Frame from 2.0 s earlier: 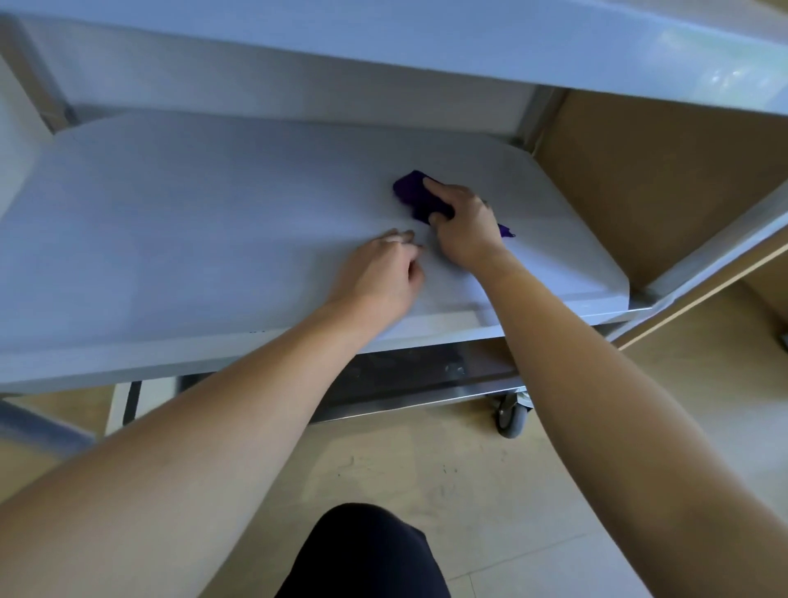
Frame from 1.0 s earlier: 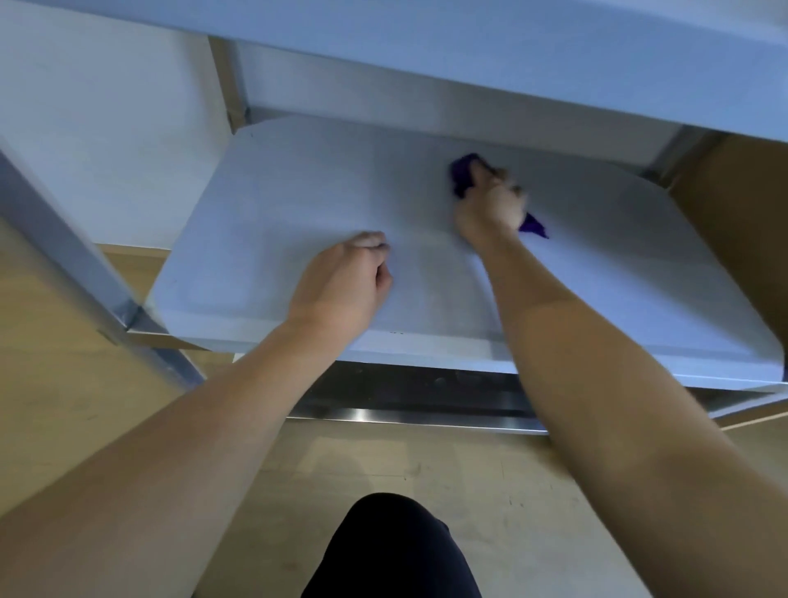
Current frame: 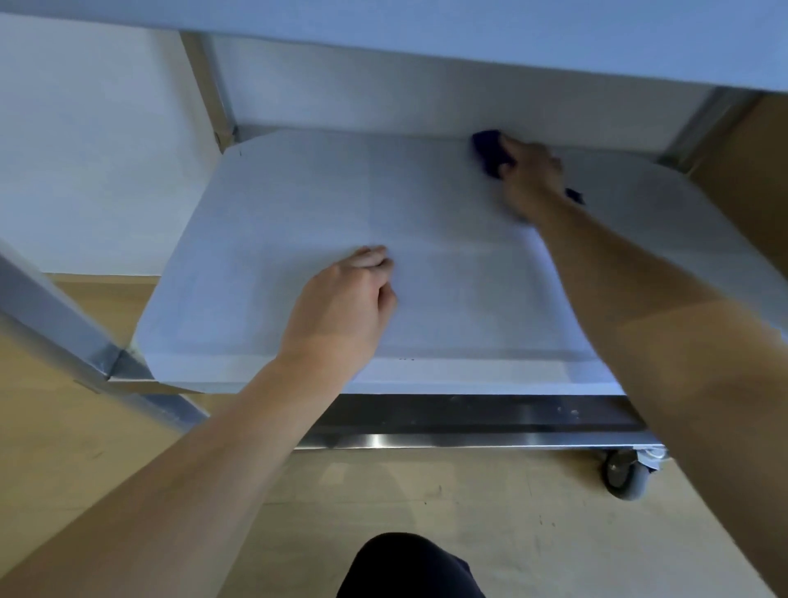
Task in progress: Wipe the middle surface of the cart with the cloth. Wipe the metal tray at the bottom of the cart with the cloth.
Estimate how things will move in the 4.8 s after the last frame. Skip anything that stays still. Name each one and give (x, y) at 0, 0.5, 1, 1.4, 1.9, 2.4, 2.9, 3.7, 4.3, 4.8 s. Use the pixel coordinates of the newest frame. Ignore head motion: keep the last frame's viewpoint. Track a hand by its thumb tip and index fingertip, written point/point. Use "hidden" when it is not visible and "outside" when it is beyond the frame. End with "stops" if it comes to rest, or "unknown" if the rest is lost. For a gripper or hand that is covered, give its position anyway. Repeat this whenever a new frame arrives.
purple cloth: (495, 154) (360, 148) (270, 174) (419, 173) (432, 190) (458, 214) (360, 292) (269, 453) (351, 359) (353, 350)
left hand: (380, 282)/(388, 265) (378, 281)/(386, 262) (378, 276)/(385, 258) (377, 281)/(384, 265) (300, 323)/(310, 307) (286, 335)/(300, 313) (287, 328)/(304, 309) (213, 481)/(234, 461) (242, 475)/(256, 447) (243, 474)/(255, 443)
right hand: (511, 165)/(505, 136) (377, 161)/(360, 133) (301, 186)/(266, 162) (432, 187)/(418, 158) (444, 208)/(433, 170) (480, 235)/(465, 194) (375, 308)/(353, 264) (286, 477)/(267, 435) (355, 373)/(360, 345) (360, 365)/(361, 336)

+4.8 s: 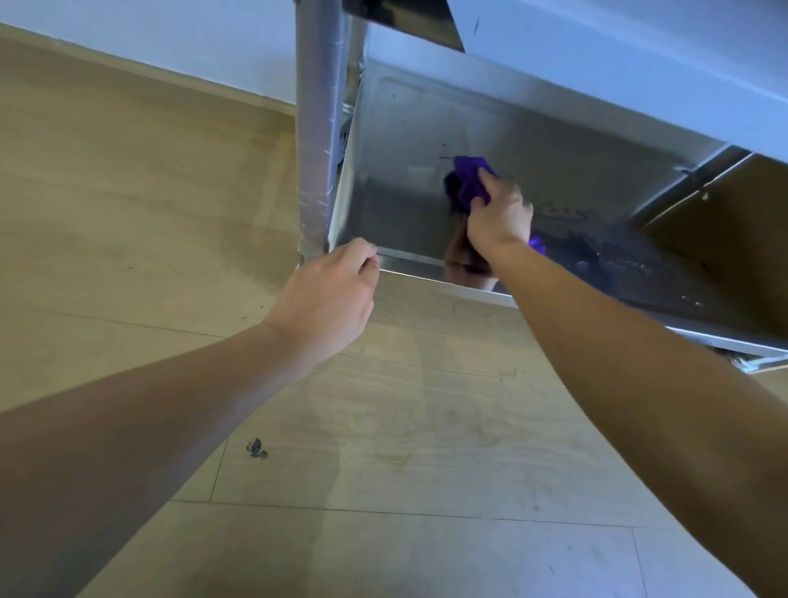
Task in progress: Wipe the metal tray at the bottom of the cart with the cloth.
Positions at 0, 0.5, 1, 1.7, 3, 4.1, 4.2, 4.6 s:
purple cloth: (474, 184) (446, 185) (484, 206) (531, 250) (610, 264) (505, 256) (507, 258) (490, 243)
left hand: (355, 283)/(364, 258) (346, 302)/(363, 259) (382, 303)/(391, 260) (509, 304)/(499, 291) (508, 293)/(512, 285) (470, 256)/(479, 214) (471, 248)/(481, 221) (451, 219)/(447, 213)
right hand: (483, 202)/(484, 169) (456, 205)/(454, 170) (495, 226)/(494, 190) (554, 271)/(540, 235) (632, 285)/(626, 249) (522, 294)/(538, 238) (516, 298)/(536, 249) (515, 260)/(519, 234)

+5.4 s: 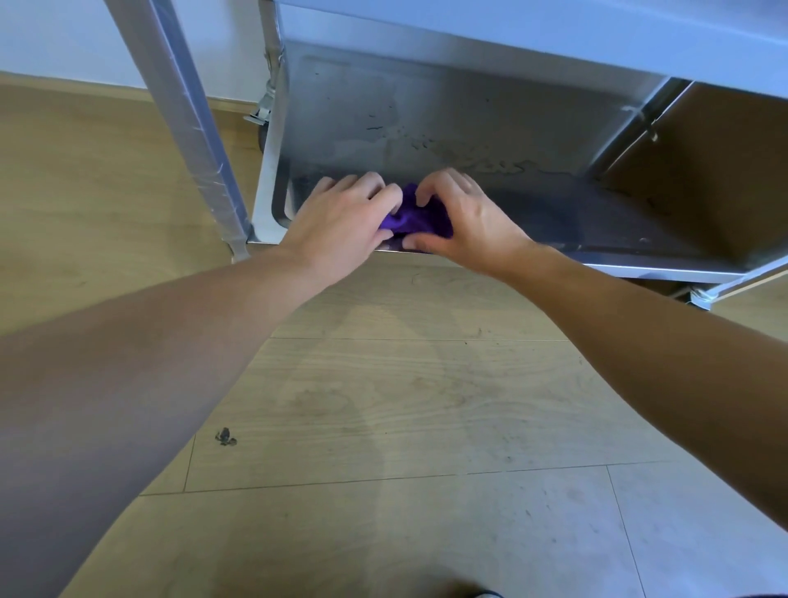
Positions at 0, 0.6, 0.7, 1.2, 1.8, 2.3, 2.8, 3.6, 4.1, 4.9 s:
purple cloth: (414, 216) (396, 182) (395, 190) (391, 193) (391, 200) (400, 206) (393, 205) (414, 210) (412, 207) (405, 200)
left hand: (390, 232)/(390, 204) (363, 145)/(355, 126) (352, 155)/(348, 120) (358, 200)/(366, 176) (374, 207)/(375, 166) (369, 186)/(369, 179) (363, 173)/(378, 169) (385, 192)/(406, 175) (387, 203)/(389, 173) (359, 202)/(358, 179)
right hand: (408, 241)/(423, 206) (427, 156)/(427, 137) (425, 160)/(433, 131) (412, 204)/(412, 176) (394, 201)/(402, 170) (418, 178)/(403, 172) (407, 210)/(419, 188) (443, 192)/(433, 181) (447, 209)/(427, 179) (410, 178)/(415, 187)

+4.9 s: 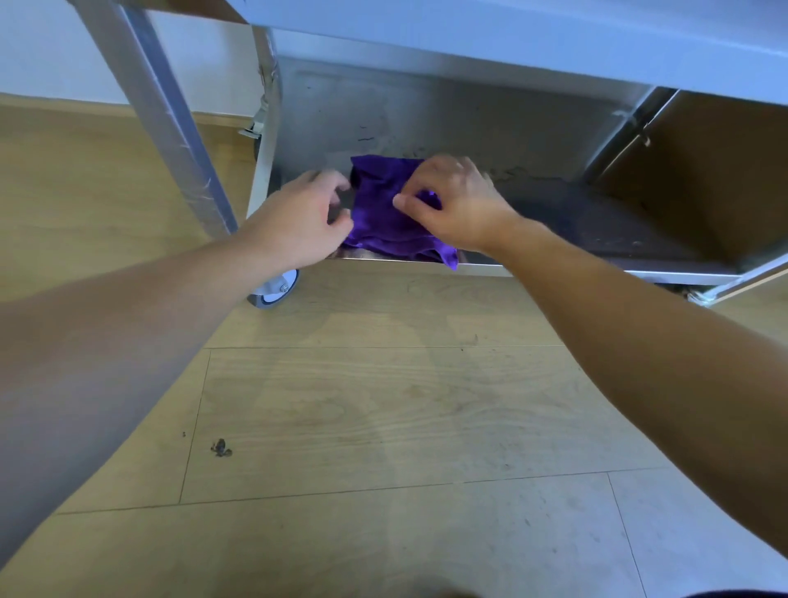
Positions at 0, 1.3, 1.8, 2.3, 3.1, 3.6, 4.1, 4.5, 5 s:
purple cloth: (394, 210) (305, 188) (338, 188) (575, 240) (616, 217) (634, 192) (657, 204) (608, 148) (623, 190)
left hand: (349, 213)/(348, 190) (273, 270)/(272, 241) (328, 241)/(329, 235) (529, 271)/(538, 258) (561, 253)/(562, 243) (558, 254)/(558, 243) (559, 257)/(560, 247) (559, 256)/(560, 244) (566, 261)/(566, 249)
right hand: (398, 188)/(405, 197) (296, 208)/(288, 174) (340, 213)/(323, 181) (572, 265)/(561, 224) (590, 218)/(598, 188) (599, 183)/(610, 163) (641, 200)/(647, 180) (585, 143)/(593, 127) (611, 191)/(616, 167)

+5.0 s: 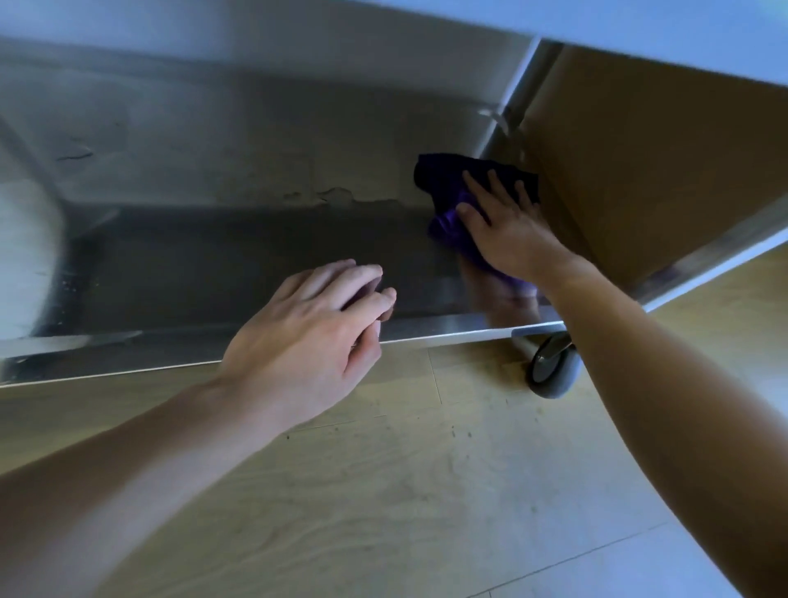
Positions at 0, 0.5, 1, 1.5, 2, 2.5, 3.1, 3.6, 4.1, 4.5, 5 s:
purple cloth: (478, 203) (500, 172) (419, 154) (470, 132) (489, 183) (498, 250) (341, 203) (304, 241) (298, 197) (282, 151) (337, 188)
left hand: (371, 322)/(385, 298) (365, 295)/(379, 288) (366, 291)/(381, 282) (365, 290)/(381, 287) (363, 289)/(381, 279) (359, 282)/(383, 274) (180, 277)/(209, 268) (173, 278)/(207, 271) (174, 283)/(197, 280) (178, 284)/(183, 294) (180, 285)/(193, 293)
right hand: (461, 206)/(468, 173) (488, 163)/(497, 143) (408, 160)/(407, 131) (445, 119)/(459, 101) (478, 184)/(479, 159) (461, 248)/(479, 212) (286, 208)/(306, 168) (255, 265)/(260, 208) (263, 217)/(269, 171) (226, 146)/(266, 117) (299, 187)/(322, 151)

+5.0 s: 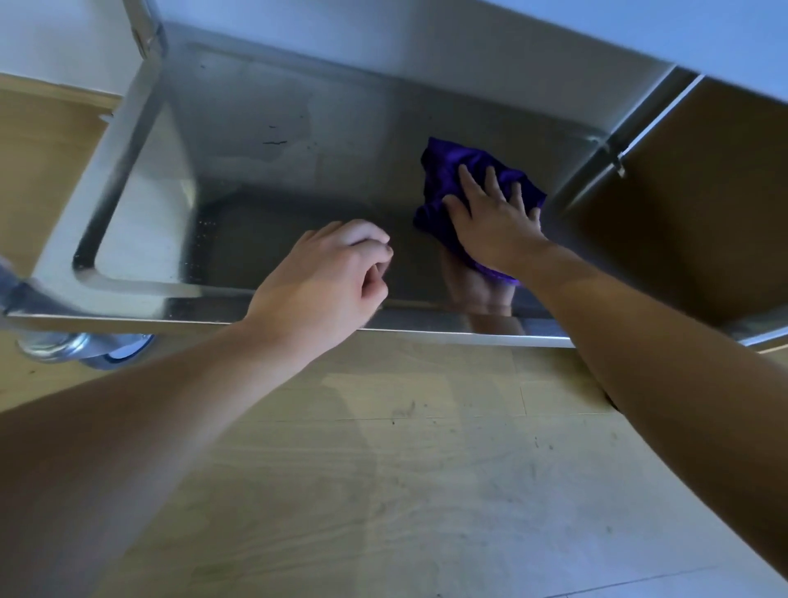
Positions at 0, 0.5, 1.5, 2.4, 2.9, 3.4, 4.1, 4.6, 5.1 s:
purple cloth: (478, 201) (433, 138) (471, 128) (370, 158) (402, 116) (388, 172) (295, 194) (332, 232) (326, 168)
left hand: (370, 272)/(373, 280) (374, 272)/(377, 277) (376, 275)/(383, 276) (377, 272)/(385, 269) (374, 269)/(377, 278) (368, 257)/(371, 259) (205, 265)/(209, 257) (212, 264)/(213, 255) (229, 232)/(227, 229)
right hand: (448, 196)/(466, 165) (401, 131)/(413, 108) (433, 121)/(440, 106) (359, 171)/(348, 135) (370, 109)/(381, 86) (382, 188)/(371, 152) (265, 209)/(262, 168) (304, 254)/(298, 206) (294, 174)/(300, 138)

